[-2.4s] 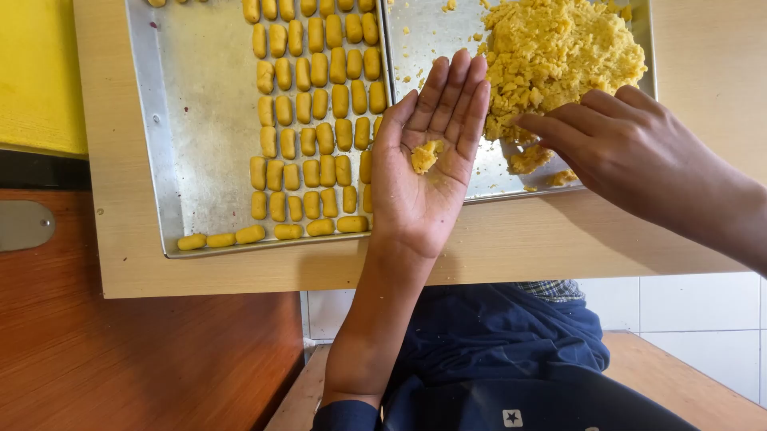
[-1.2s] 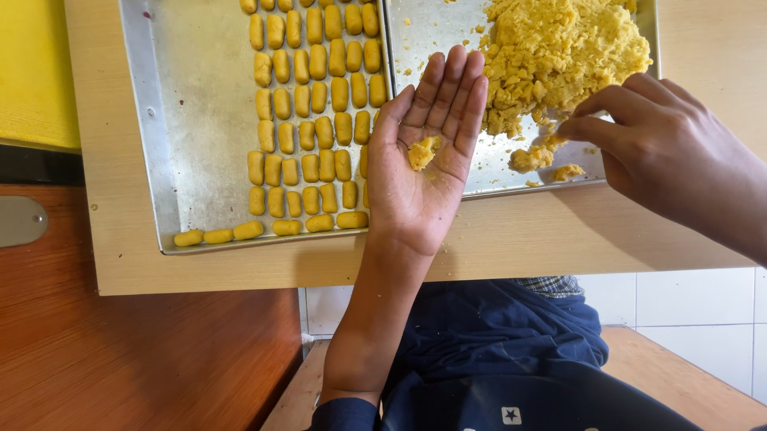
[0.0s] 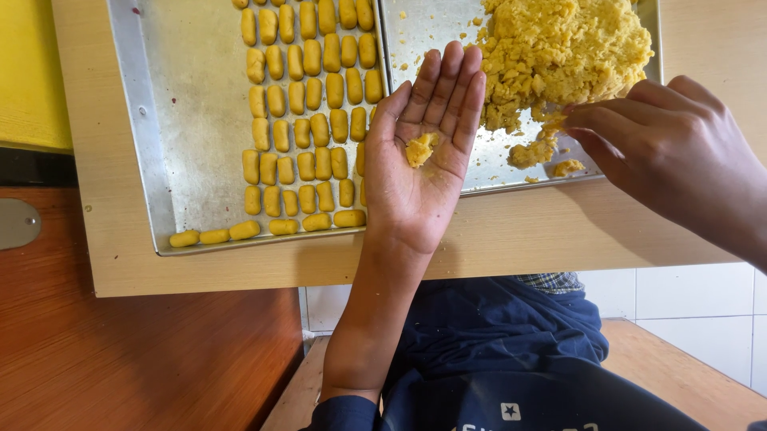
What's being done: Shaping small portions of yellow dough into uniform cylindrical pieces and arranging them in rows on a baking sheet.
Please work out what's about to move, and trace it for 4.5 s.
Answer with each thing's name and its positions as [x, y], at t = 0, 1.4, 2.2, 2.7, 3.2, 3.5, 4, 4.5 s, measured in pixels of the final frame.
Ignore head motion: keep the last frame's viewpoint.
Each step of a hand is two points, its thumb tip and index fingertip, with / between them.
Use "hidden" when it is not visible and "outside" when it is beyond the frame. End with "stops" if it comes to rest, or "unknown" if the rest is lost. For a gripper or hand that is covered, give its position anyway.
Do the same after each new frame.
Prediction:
small yellow dough piece: [421, 148] [446, 150] [448, 151] [430, 154] [422, 156] [420, 156] [416, 157] [424, 163]
left hand: [408, 86]/[438, 54] [436, 76]/[488, 44] [422, 73]/[475, 38] [409, 71]/[466, 26] [409, 68]/[460, 30] [412, 70]/[467, 25] [391, 67]/[447, 19] [375, 71]/[434, 6]
right hand: [571, 126]/[572, 121] [509, 115]/[510, 112] [459, 171]/[443, 158] [438, 171]/[434, 148] [429, 172]/[431, 161] [443, 167]/[421, 154] [428, 148]/[423, 152] [425, 183]/[406, 133]

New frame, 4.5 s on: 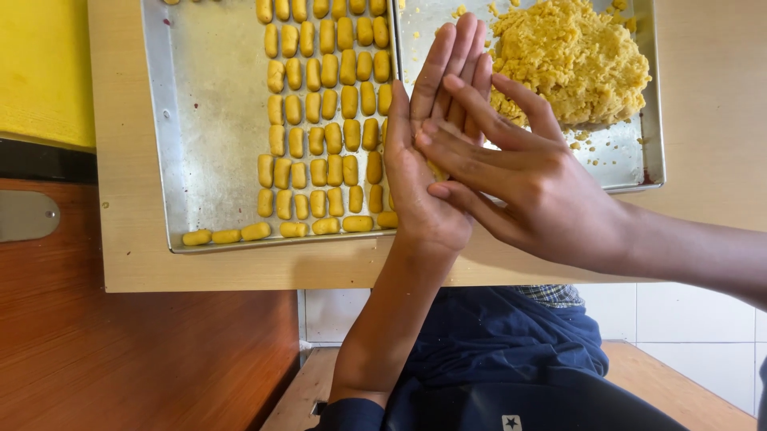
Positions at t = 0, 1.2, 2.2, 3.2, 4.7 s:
small yellow dough piece: [437, 171] [449, 135] [466, 159] [430, 145] [420, 166]
left hand: [394, 84]/[452, 27] [419, 77]/[478, 30] [432, 76]/[502, 37] [403, 66]/[469, 26] [393, 76]/[455, 29]
right hand: [438, 190]/[422, 142] [514, 224]/[442, 120] [551, 295]/[461, 198] [496, 284]/[415, 180] [492, 308]/[409, 203]

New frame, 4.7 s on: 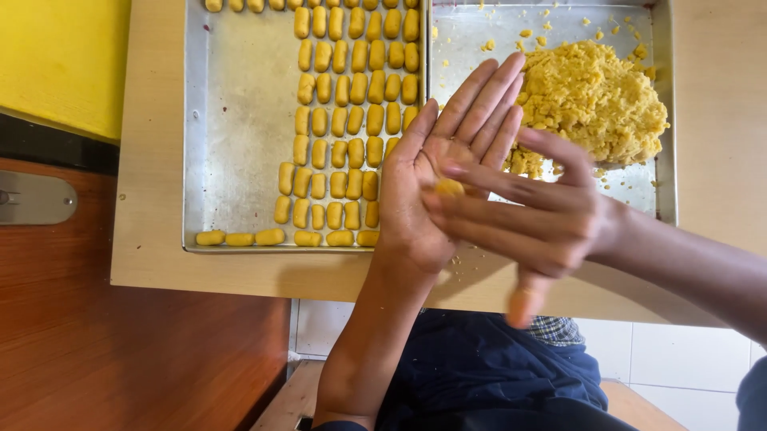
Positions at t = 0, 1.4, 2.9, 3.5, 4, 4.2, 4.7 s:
small yellow dough piece: [449, 189] [456, 184] [446, 202] [457, 151] [430, 204] [432, 198] [450, 186]
left hand: [431, 102]/[493, 63] [435, 104]/[490, 55] [425, 108]/[487, 65] [424, 109]/[484, 66] [420, 109]/[483, 68] [425, 109]/[490, 71] [441, 110]/[487, 107]
right hand: [512, 336]/[434, 224] [512, 282]/[435, 152] [490, 367]/[421, 232] [493, 261]/[454, 121] [462, 246]/[484, 183] [466, 214]/[448, 145] [459, 199]/[437, 160]

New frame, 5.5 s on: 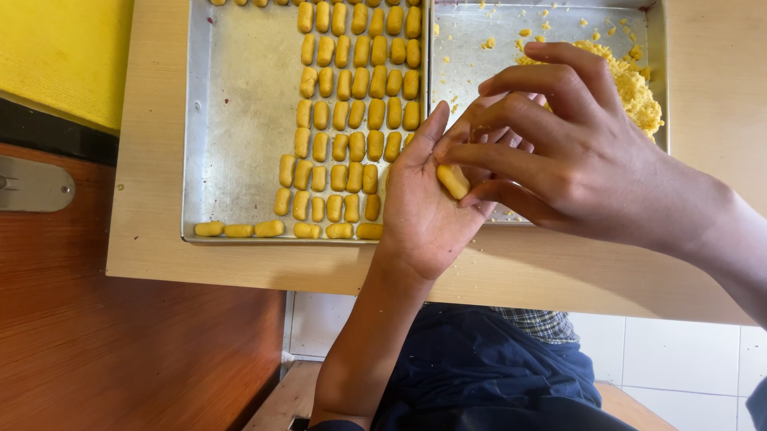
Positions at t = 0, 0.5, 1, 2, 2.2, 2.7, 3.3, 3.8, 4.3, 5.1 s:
small yellow dough piece: [452, 182] [443, 178] [300, 43] [268, 144] [283, 106] [284, 122] [286, 139] [296, 136] stops
left hand: [444, 105]/[491, 106] [432, 106]/[481, 99] [436, 118]/[502, 93] [438, 129]/[472, 124] [440, 126]/[480, 119] [432, 125]/[473, 120] [431, 125]/[466, 118] [390, 134]/[450, 102] [403, 124]/[464, 89] [412, 120]/[474, 87]
right hand: [458, 177]/[444, 148] [446, 187]/[434, 147] [299, 57]/[301, 29] [267, 165]/[288, 124] [281, 116]/[312, 82] [272, 134]/[307, 103] [285, 142]/[299, 103] [428, 77]/[425, 34] [619, 142]/[635, 108] [541, 162]/[539, 137]

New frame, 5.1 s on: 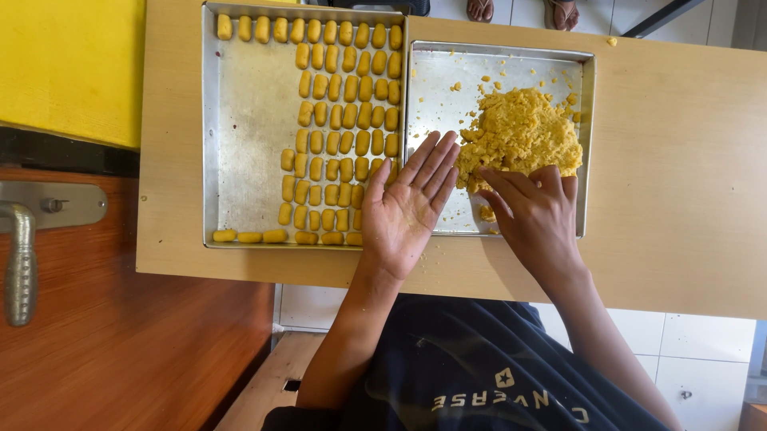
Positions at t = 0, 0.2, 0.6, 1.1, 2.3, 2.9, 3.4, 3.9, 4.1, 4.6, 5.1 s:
small crumbly yellow dough lump: hidden hidden hidden hidden hidden [471, 198] [472, 197] [424, 204] [422, 202] [424, 196] [415, 196]
left hand: [383, 159]/[433, 133] [384, 161]/[431, 134] [381, 163]/[426, 136] [385, 165]/[427, 138] [385, 169]/[426, 139] [388, 160]/[427, 132] [388, 162]/[421, 135] [413, 156]/[448, 133] [411, 153]/[448, 133] [415, 152]/[447, 133] [399, 152]/[426, 131]
right hand: [483, 192]/[483, 172] [475, 198]/[478, 182] [482, 209]/[481, 202] [475, 207]/[481, 186] [472, 201]/[477, 195] [479, 200]/[478, 192] [474, 205]/[475, 190] [430, 207]/[431, 199] [429, 207]/[428, 203] [424, 208]/[426, 205] [467, 183]/[475, 178]

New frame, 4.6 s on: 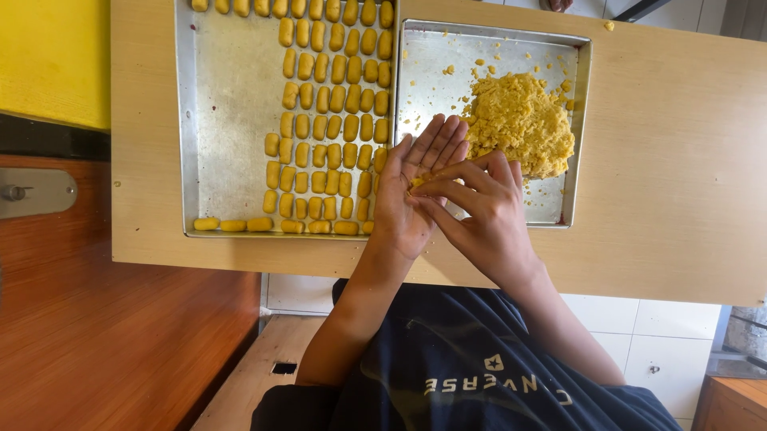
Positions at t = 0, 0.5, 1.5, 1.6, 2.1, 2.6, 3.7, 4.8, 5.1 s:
small crumbly yellow dough lump: [417, 184] [406, 183] [404, 179] stops
left hand: [407, 137]/[442, 118] [391, 136]/[419, 115] [386, 131]/[414, 108] [386, 130]/[414, 107] [392, 126]/[423, 103] [389, 123]/[431, 97] [378, 124]/[425, 92] [396, 122]/[448, 103] [401, 121]/[451, 101]
right hand: [417, 198]/[420, 195] [463, 172]/[470, 167] [458, 187]/[461, 177] [458, 182]/[462, 174] [443, 175]/[442, 162] [424, 176]/[416, 169] [431, 186]/[426, 157] [420, 176]/[404, 159] [413, 179]/[401, 171]

